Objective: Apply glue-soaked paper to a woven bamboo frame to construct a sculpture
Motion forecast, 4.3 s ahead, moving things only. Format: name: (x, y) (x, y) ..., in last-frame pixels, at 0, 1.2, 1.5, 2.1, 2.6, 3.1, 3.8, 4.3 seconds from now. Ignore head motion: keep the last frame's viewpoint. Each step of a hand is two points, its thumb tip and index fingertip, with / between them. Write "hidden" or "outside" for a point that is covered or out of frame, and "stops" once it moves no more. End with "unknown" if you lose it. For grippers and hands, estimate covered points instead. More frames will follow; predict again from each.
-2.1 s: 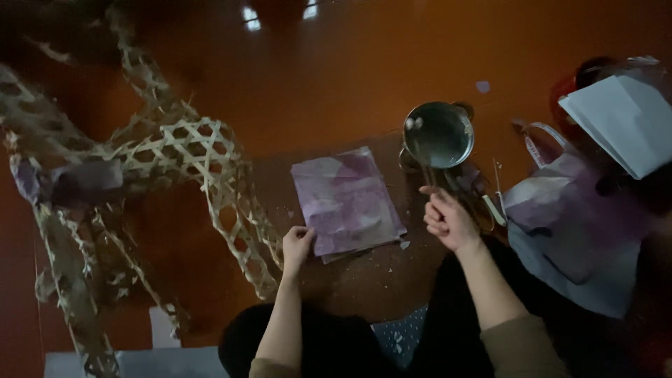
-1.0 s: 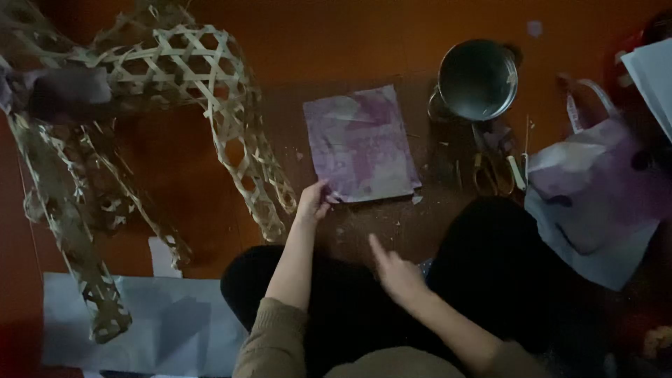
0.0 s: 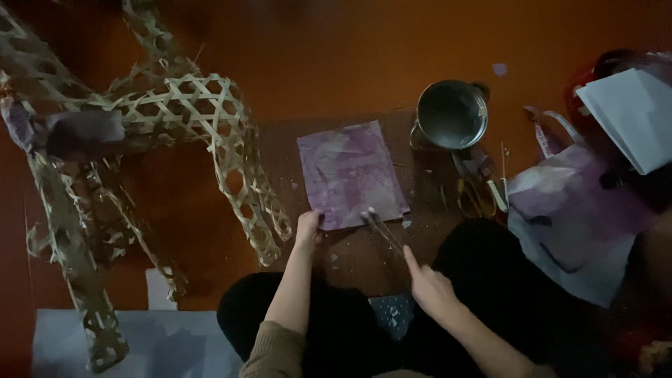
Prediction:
woven bamboo horse frame: (142, 118) (142, 118) (142, 118) (142, 118) (142, 118) (185, 145) (226, 159) (234, 158)
purple paper sheet: (351, 175) (351, 175) (351, 175) (354, 170) (351, 158) (426, 220) (308, 258) (320, 226)
pair of glue chopsticks: (386, 233) (460, 129) stops
left hand: (323, 211)/(322, 214) (338, 210)/(340, 206) (341, 208)/(342, 203) (333, 202)/(327, 199) (285, 209)/(261, 189) (288, 214)/(278, 202) (246, 220)/(278, 215) (277, 216)/(279, 219)
right hand: (413, 261)/(407, 242) (384, 124)/(401, 106) (387, 116)/(415, 105) (368, 206)/(357, 190) (391, 163)/(384, 153) (492, 233)/(473, 237) (309, 178)/(327, 184) (313, 155)/(329, 161)

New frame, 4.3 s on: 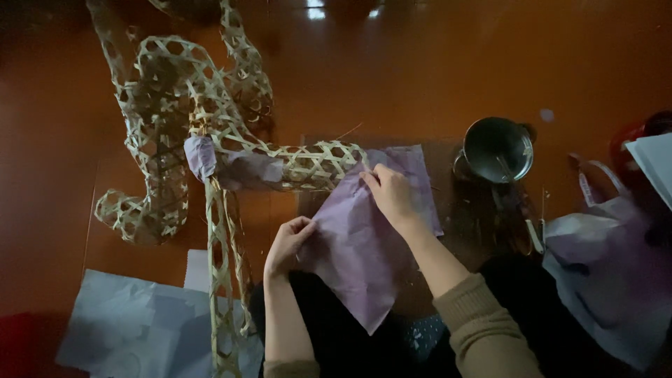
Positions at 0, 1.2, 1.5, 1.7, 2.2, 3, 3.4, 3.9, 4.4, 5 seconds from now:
purple paper sheet: (357, 244) (358, 241) (348, 240) (363, 246) (344, 238) (352, 212) (357, 225) (361, 241) (362, 236) (360, 235)
pair of glue chopsticks: (504, 168) (504, 168) (504, 168) (504, 168) (504, 168) (504, 168) (504, 168) (504, 168) (504, 168) (483, 178)
left hand: (318, 227)/(319, 231) (321, 221)/(321, 226) (322, 223)/(320, 226) (321, 224)/(321, 225) (320, 224)/(319, 225) (362, 217)/(337, 202) (370, 215)/(362, 212) (370, 214)/(365, 214) (370, 216)/(373, 222) (361, 216)/(373, 225)
right hand: (362, 175)/(375, 183) (378, 202)/(381, 203) (370, 207)/(380, 186) (326, 214)/(357, 188) (334, 215)/(379, 186) (355, 229)/(365, 213) (362, 282)/(366, 260) (371, 234)/(379, 233) (460, 192)/(459, 193) (495, 206)/(492, 194)

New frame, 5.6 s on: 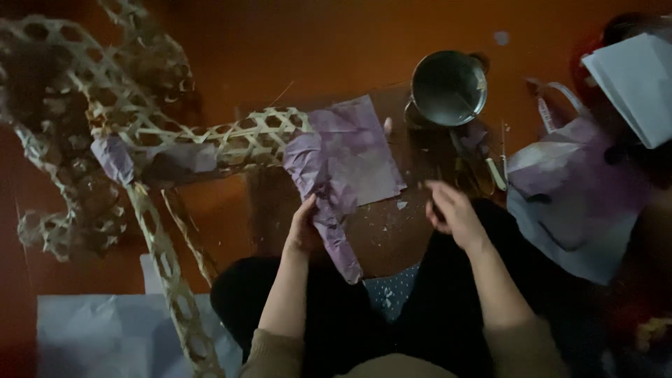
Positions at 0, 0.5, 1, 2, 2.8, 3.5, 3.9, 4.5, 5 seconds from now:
woven bamboo horse frame: (223, 149) (223, 152) (222, 153) (216, 160) (114, 143) stops
purple paper sheet: (322, 208) (326, 211) (327, 211) (316, 207) (233, 185) stops
pair of glue chopsticks: (404, 158) (372, 234) (413, 187) (385, 201) (442, 156) (443, 124) (443, 127) (431, 123) (375, 156)
left hand: (313, 195)/(331, 194) (315, 196)/(331, 194) (309, 200)/(327, 196) (154, 235)/(168, 243) (139, 240)/(136, 228) (326, 209)/(313, 208) (331, 212)/(321, 209) (330, 215)/(326, 206) (328, 212)/(328, 205)
right hand: (433, 188)/(421, 189) (406, 250)/(399, 240) (424, 223)/(423, 216) (410, 234)/(408, 226) (454, 185)/(455, 174) (456, 151)/(459, 145) (453, 167)/(438, 160) (440, 170)/(428, 157) (395, 206)/(391, 178)

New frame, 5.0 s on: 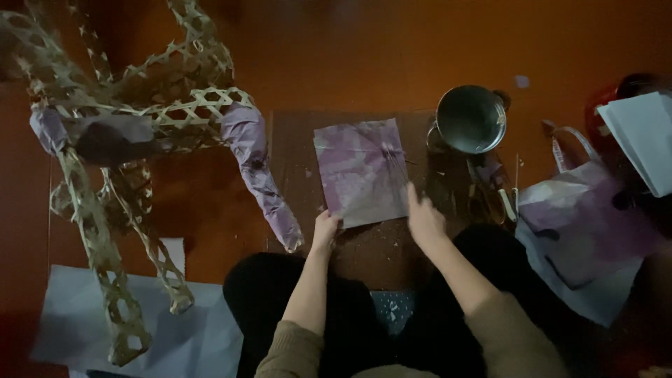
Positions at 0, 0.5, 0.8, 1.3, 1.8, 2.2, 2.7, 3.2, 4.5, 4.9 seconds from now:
purple paper sheet: (361, 173) (361, 173) (361, 173) (361, 173) (361, 173) (361, 173) (361, 173) (361, 173) (352, 167) (405, 170)
pair of glue chopsticks: (397, 168) (352, 223) (409, 236) (379, 188) (391, 164) (367, 235) (389, 179) (420, 155) hidden hidden
left hand: (343, 217)/(343, 210) (337, 204)/(339, 204) (341, 210)/(341, 209) (344, 209)/(343, 209) (343, 209)/(342, 208) (340, 203)/(342, 204) (342, 210)/(343, 209) (343, 210)/(342, 211) (338, 201)/(343, 204) (295, 231)/(297, 219)
right hand: (410, 216)/(409, 190) (370, 264)/(375, 250) (421, 256)/(418, 262) (400, 233)/(398, 206) (408, 179)/(408, 173) (400, 260)/(392, 248) (406, 215)/(405, 200) (433, 190)/(431, 180) (361, 197)/(359, 193) (434, 218)/(431, 208)

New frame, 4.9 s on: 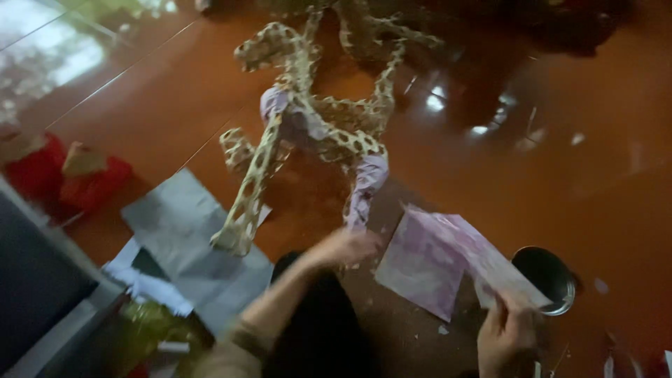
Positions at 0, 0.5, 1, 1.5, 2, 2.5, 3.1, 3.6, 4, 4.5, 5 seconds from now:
woven bamboo horse frame: (326, 139) (340, 131) (403, 141) (374, 170) (359, 153) stops
purple paper sheet: (364, 191) (381, 200) (502, 176) (456, 196) (444, 190) stops
purple paper sheet: (485, 257) (463, 358) outside (397, 309) (359, 224) (368, 210) (345, 211) (347, 201) (350, 201) (354, 217) (356, 211)
left hand: (370, 250)/(374, 244) (302, 161)/(300, 162) (405, 230)/(400, 223) (370, 272)/(372, 256) (332, 171)/(333, 166) (336, 178)/(339, 163) (326, 175)/(317, 166) (342, 179)/(324, 169) (339, 178)/(322, 168) (337, 180)/(319, 169) (333, 180)/(315, 171)
right hand: (498, 295)/(499, 288) outside outside (390, 227)/(401, 238) (335, 167)/(346, 172) (338, 207)/(349, 183) (339, 197)/(338, 182) (351, 209)/(351, 183) (370, 249)/(359, 222) (382, 221)/(360, 239) (377, 190)/(365, 188)

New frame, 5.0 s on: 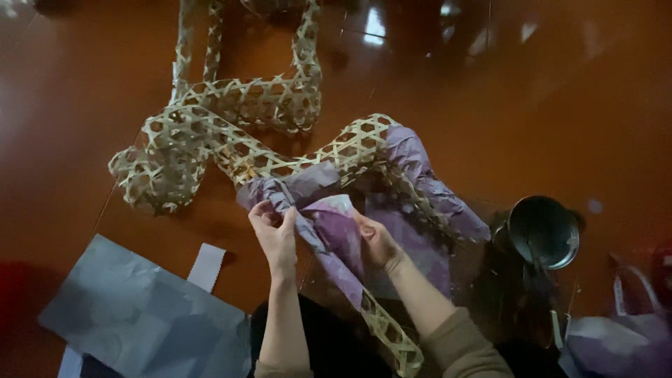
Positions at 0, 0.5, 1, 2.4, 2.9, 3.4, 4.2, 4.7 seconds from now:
woven bamboo horse frame: (313, 170) (312, 170) (311, 170) (318, 165) (296, 91) (247, 111) (202, 133) (202, 133)
purple paper sheet: (433, 186) (433, 186) (433, 186) (433, 186) (314, 205) (198, 224) (196, 246) (196, 246)
purple paper sheet: (331, 239) (333, 233) (333, 232) (313, 218) (420, 205) (359, 201) (296, 198) (296, 198)
left hand: (291, 207)/(264, 202) (292, 205)/(266, 202) (291, 205)/(267, 204) (292, 202)/(279, 211) (310, 240)/(306, 216) (347, 263)/(344, 223) (349, 239)/(347, 243) (371, 277)/(359, 271)
right hand: (349, 208)/(333, 206) (349, 220)/(338, 219) (328, 209)/(328, 206) (304, 239)/(306, 214) (364, 235)/(372, 193) (359, 161)/(361, 151) (513, 272)/(526, 258) (534, 287)/(534, 278)

